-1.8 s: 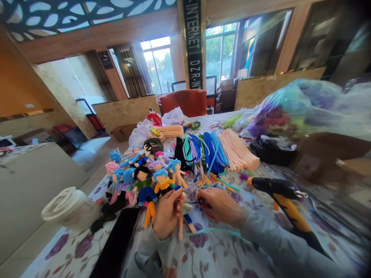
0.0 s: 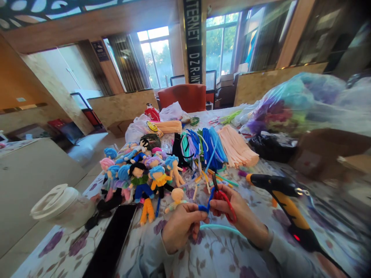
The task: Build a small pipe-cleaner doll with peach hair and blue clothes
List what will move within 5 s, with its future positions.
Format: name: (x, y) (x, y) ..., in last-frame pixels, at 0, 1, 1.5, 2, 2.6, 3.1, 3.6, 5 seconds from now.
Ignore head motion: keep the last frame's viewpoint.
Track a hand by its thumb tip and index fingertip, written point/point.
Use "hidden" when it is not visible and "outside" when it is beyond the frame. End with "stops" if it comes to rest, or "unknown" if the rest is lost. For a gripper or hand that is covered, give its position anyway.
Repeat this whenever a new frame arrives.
red-handled scissors: (223, 201) (233, 218) (227, 224) (226, 224) (232, 207) (206, 199) (221, 206) (220, 200)
folded dark blue pipe-cleaner piece: (203, 208) (194, 202) (201, 209) (201, 209) (192, 199) (187, 195) (197, 203) (204, 210)
short blue pipe-cleaner strip: (210, 198) (202, 193) (211, 200) (208, 200) (206, 200) (206, 207) (207, 214) hidden
left hand: (208, 214)/(205, 219) (198, 207)/(196, 215) (204, 217)/(203, 222) (203, 216)/(202, 221) (196, 204)/(195, 211) (192, 197)/(191, 205) (202, 207)/(202, 211) (210, 215)/(206, 220)
right hand: (210, 203)/(212, 195) (223, 218)/(220, 223) (211, 229)/(213, 229) (210, 230)/(218, 231) (220, 209)/(216, 208) (211, 203)/(199, 195) (211, 217)/(208, 202) (207, 210)/(209, 195)

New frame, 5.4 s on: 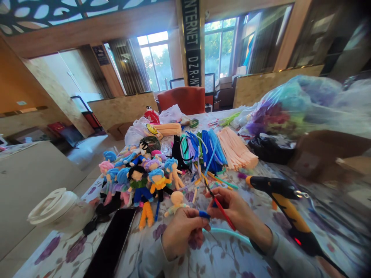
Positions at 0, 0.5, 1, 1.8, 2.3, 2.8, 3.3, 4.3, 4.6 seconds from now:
red-handled scissors: (219, 205) (229, 225) (227, 226) (229, 228) (200, 197) (212, 205) (213, 206) (227, 221) (228, 223)
folded dark blue pipe-cleaner piece: (204, 215) (196, 207) (199, 210) (199, 213) (177, 192) (191, 202) (199, 209) stops
left hand: (208, 221)/(209, 227) (201, 212)/(201, 219) (203, 216)/(203, 224) (203, 216)/(202, 223) (183, 193)/(183, 199) (198, 205)/(197, 209) (206, 212)/(203, 216) stops
right hand: (206, 211)/(208, 198) (215, 233)/(217, 232) (210, 235)/(215, 231) (216, 228)/(222, 232) (203, 199)/(194, 192) (213, 208)/(203, 202) (212, 207)/(203, 200) (210, 224)/(214, 226) (212, 228)/(212, 226)

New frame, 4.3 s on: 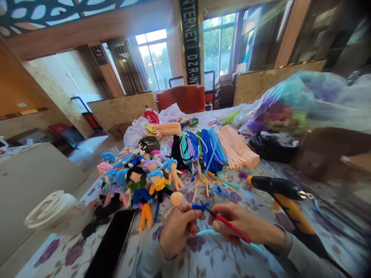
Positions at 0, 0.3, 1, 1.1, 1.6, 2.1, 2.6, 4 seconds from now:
red-handled scissors: (227, 224) (229, 226) (229, 227) (229, 226) (230, 212) (243, 224) (248, 232) (248, 232)
folded dark blue pipe-cleaner piece: (197, 207) (198, 207) (198, 209) (198, 209) (198, 205) (202, 227) hidden hidden
left hand: (203, 212)/(203, 217) (204, 212)/(203, 216) (205, 215)/(203, 219) (205, 215)/(204, 218) (203, 209)/(202, 213) (210, 233)/(206, 234) outside (173, 205)/(170, 208)
right hand: (210, 227)/(214, 229) (212, 231)/(213, 229) (212, 233)/(214, 230) (211, 231)/(215, 230) (217, 211)/(222, 209) (246, 225)/(237, 218) (212, 264)/(215, 275) (191, 226)/(190, 223)

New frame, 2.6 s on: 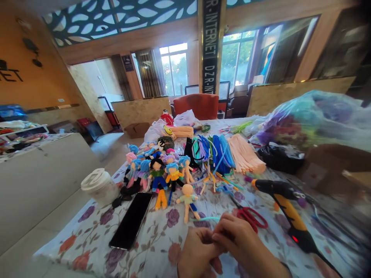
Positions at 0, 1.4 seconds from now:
left hand: (232, 244)/(225, 248) (187, 189)/(184, 192)
right hand: (215, 235)/(216, 243) (199, 208)/(199, 207)

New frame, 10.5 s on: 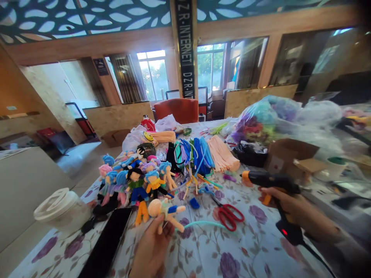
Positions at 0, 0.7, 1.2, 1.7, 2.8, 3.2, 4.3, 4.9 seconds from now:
peach pipe-cleaner doll with pale green top: (165, 211) (162, 217) (159, 222) (163, 221) (164, 221) (166, 219) (174, 220) (172, 221)
black and orange hot glue gun: (274, 187) (257, 191) stops

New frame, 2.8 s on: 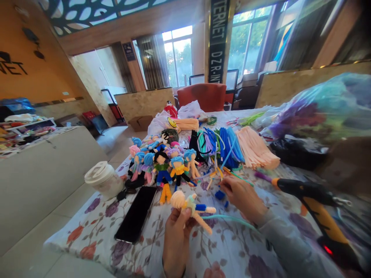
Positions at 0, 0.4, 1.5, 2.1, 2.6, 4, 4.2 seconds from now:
peach pipe-cleaner doll with pale green top: (189, 205) (191, 204) (200, 206) (198, 207) (200, 210) (200, 213) (200, 213)
left hand: (191, 208)/(188, 207) (194, 207)/(192, 207) (204, 211)/(200, 208) (204, 210)/(200, 206) (209, 213)/(201, 204) (210, 217)/(190, 197) (210, 216)/(193, 198)
right hand: (223, 185)/(221, 189) (224, 206)/(225, 210) (217, 215)/(218, 225) (224, 219)/(225, 220) (226, 218)/(225, 226) (229, 220)/(225, 219) (229, 223)/(222, 215)

